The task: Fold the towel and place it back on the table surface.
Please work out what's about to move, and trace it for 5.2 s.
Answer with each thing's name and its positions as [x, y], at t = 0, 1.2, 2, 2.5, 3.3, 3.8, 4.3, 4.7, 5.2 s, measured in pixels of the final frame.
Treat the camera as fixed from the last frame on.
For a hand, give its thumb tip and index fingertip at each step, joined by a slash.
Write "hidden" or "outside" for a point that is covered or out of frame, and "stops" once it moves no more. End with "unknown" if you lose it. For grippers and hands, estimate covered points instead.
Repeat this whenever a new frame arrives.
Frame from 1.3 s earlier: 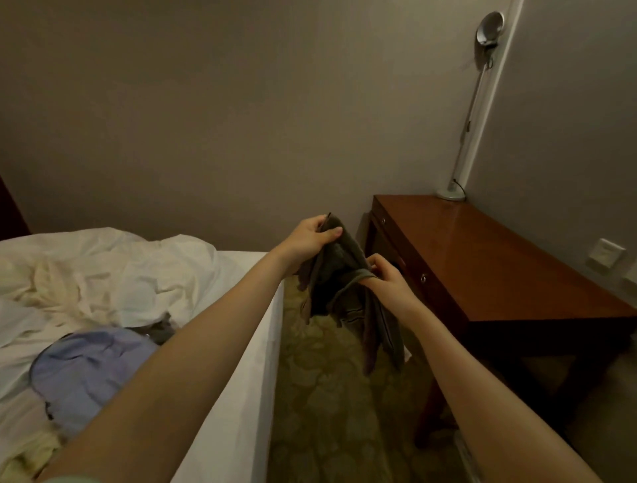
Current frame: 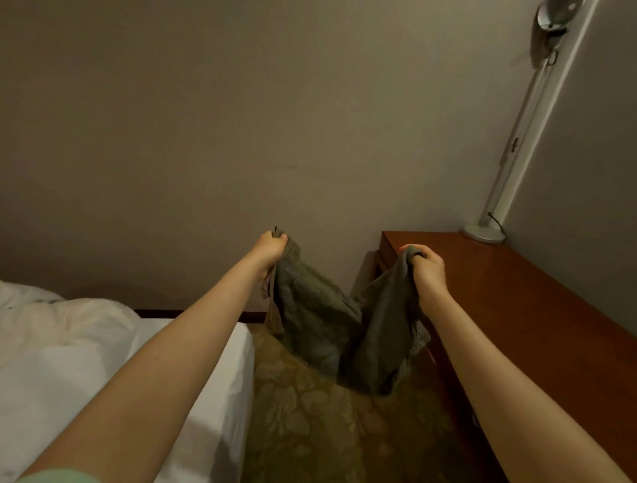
dark gray-green towel: [346, 324] [370, 214] [367, 172] [370, 175] [384, 178] [383, 182] [416, 199] [442, 205] [460, 200]
left hand: [285, 233]/[280, 237] [347, 212]/[343, 214] [363, 132]/[368, 130] [365, 142]/[369, 136] [387, 136]/[389, 129] [393, 140]/[393, 133] [398, 170]/[403, 163] [413, 173]/[419, 166] [436, 169]/[443, 168]
right hand: [416, 258]/[398, 250] [404, 149]/[397, 143] [385, 205]/[380, 199] [382, 190]/[375, 195] [391, 195]/[387, 199] [408, 188]/[406, 188] [444, 190]/[456, 179] [496, 184]/[502, 184] [519, 180]/[524, 180]

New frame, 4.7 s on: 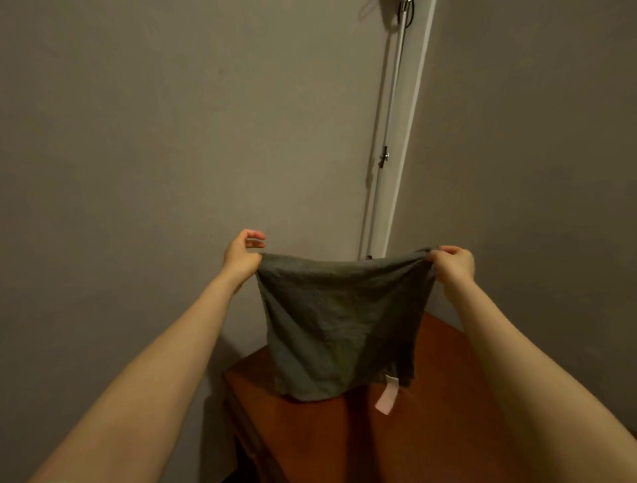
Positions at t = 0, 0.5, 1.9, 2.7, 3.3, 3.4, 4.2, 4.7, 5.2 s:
dark gray-green towel: [343, 324] [365, 294] [387, 266] [428, 258] [422, 274] [418, 282] [391, 280] [385, 271] [369, 291]
left hand: [254, 259]/[263, 241] [293, 229]/[305, 224] [413, 205]/[406, 205] [414, 213]/[408, 221] [405, 254]/[421, 276] [409, 261]/[422, 273] [388, 255]/[379, 258] [371, 259]/[370, 255] [371, 267]/[364, 271]
right hand: [427, 257]/[431, 251] [457, 240]/[460, 237] [415, 209]/[407, 206] [479, 214]/[471, 217] [454, 218]/[449, 213] [462, 229]/[461, 225] [414, 266]/[427, 269] [402, 259]/[410, 259] [394, 279]/[393, 283]

